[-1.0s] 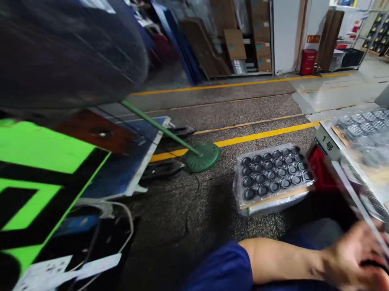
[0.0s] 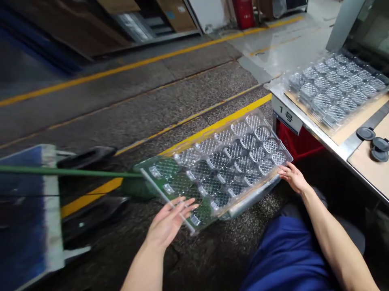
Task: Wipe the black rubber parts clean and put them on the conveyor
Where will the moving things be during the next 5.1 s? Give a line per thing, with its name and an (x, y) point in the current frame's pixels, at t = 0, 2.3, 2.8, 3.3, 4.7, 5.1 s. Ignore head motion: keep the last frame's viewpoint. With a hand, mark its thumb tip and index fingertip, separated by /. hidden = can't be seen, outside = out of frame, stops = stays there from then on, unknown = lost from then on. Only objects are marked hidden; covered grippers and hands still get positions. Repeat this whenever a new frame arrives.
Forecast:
clear plastic tray: (216, 168) (243, 167) (331, 140) stops
stack of black rubber caps: (380, 149) (380, 149) (380, 149) (380, 149) outside outside
left hand: (186, 203)/(185, 199) (210, 155)/(207, 151) unknown
right hand: (282, 173)/(285, 161) (260, 183)/(264, 185) (271, 187)/(274, 186) (356, 214)/(349, 205) outside outside

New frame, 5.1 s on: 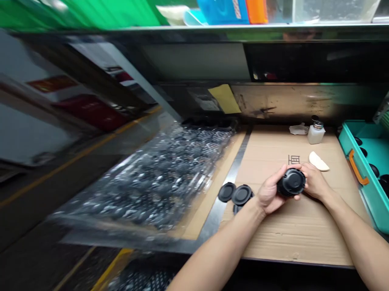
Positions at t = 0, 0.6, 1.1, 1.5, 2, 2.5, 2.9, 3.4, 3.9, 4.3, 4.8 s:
stack of black rubber caps: (291, 183) (219, 124) (208, 127) (191, 121) (191, 122) (183, 126) hidden hidden hidden hidden hidden
black rubber cap: (227, 192) (227, 192) (227, 192) (227, 192) (227, 192) (227, 192) (227, 192) (226, 186) (241, 189) (246, 196) (247, 193)
black rubber cap: (242, 195) (242, 195) (242, 195) (242, 195) (242, 195) (242, 195) (242, 195) (242, 195) (248, 202) (251, 204) (247, 195)
black rubber cap: (237, 209) (237, 209) (237, 209) (237, 209) (237, 209) (237, 209) (237, 209) (237, 209) (237, 209) (256, 213) (247, 197)
left hand: (291, 165)/(305, 168) (228, 123)/(223, 120) (217, 126)/(209, 124) (201, 119)/(194, 119) (199, 120)/(189, 120) (191, 122)/(179, 125) (218, 170)/(228, 153) (238, 187)/(240, 179) (253, 194)/(249, 181) (265, 218)/(261, 207) (256, 198)/(251, 185)

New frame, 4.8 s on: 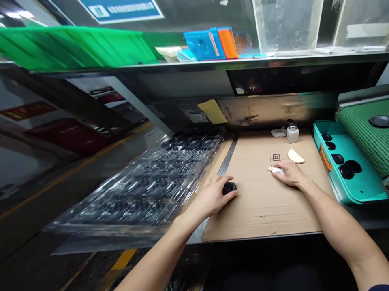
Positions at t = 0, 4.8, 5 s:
white cloth-wrapped tool: (276, 170) (315, 163) (315, 163)
black rubber cap: (379, 121) hidden (317, 141)

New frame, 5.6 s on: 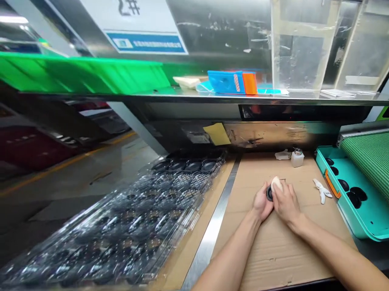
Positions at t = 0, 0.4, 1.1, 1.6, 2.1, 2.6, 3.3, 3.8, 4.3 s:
white cloth-wrapped tool: (322, 191) (322, 191) (322, 191) (322, 191) (322, 191) (322, 191) (322, 191) (322, 191) (309, 190)
cream half-round sponge: (277, 185) (268, 188) (286, 183) (277, 193) (274, 195) (276, 190) (288, 184) (286, 185) (286, 193)
left hand: (268, 180)/(276, 175) (267, 178)/(270, 173) (267, 179)/(272, 176) (271, 180)/(277, 178) (271, 181)/(279, 180) (271, 182)/(281, 180) (268, 180)/(273, 175) (259, 181)/(275, 179) (258, 181)/(276, 181)
right hand: (273, 195)/(270, 185) (272, 192)/(269, 185) (283, 185)/(287, 174) (275, 190)/(275, 186) (277, 188)/(277, 181) (278, 187)/(279, 179) (288, 181)/(290, 177) (287, 181)/(289, 177) unknown

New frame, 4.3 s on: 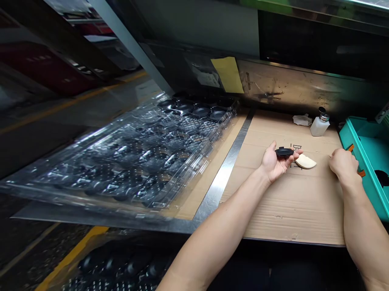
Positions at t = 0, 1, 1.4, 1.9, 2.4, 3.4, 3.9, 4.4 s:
white cloth-wrapped tool: (328, 163) (299, 156) (299, 156) (317, 175) (330, 167) stops
cream half-round sponge: (305, 162) (305, 162) (305, 162) (305, 162) (308, 158) (314, 152) hidden hidden
black rubber cap: (284, 152) (295, 168) (296, 169) (294, 160) (292, 151) (267, 182) hidden hidden
black rubber cap: hidden hidden hidden hidden hidden outside outside (362, 147)
left hand: (274, 142)/(294, 146) (294, 145)/(303, 170) (296, 146)/(302, 171) (297, 146)/(298, 149) (304, 159)/(284, 126) (270, 178)/(278, 178) outside (378, 162)/(364, 137)

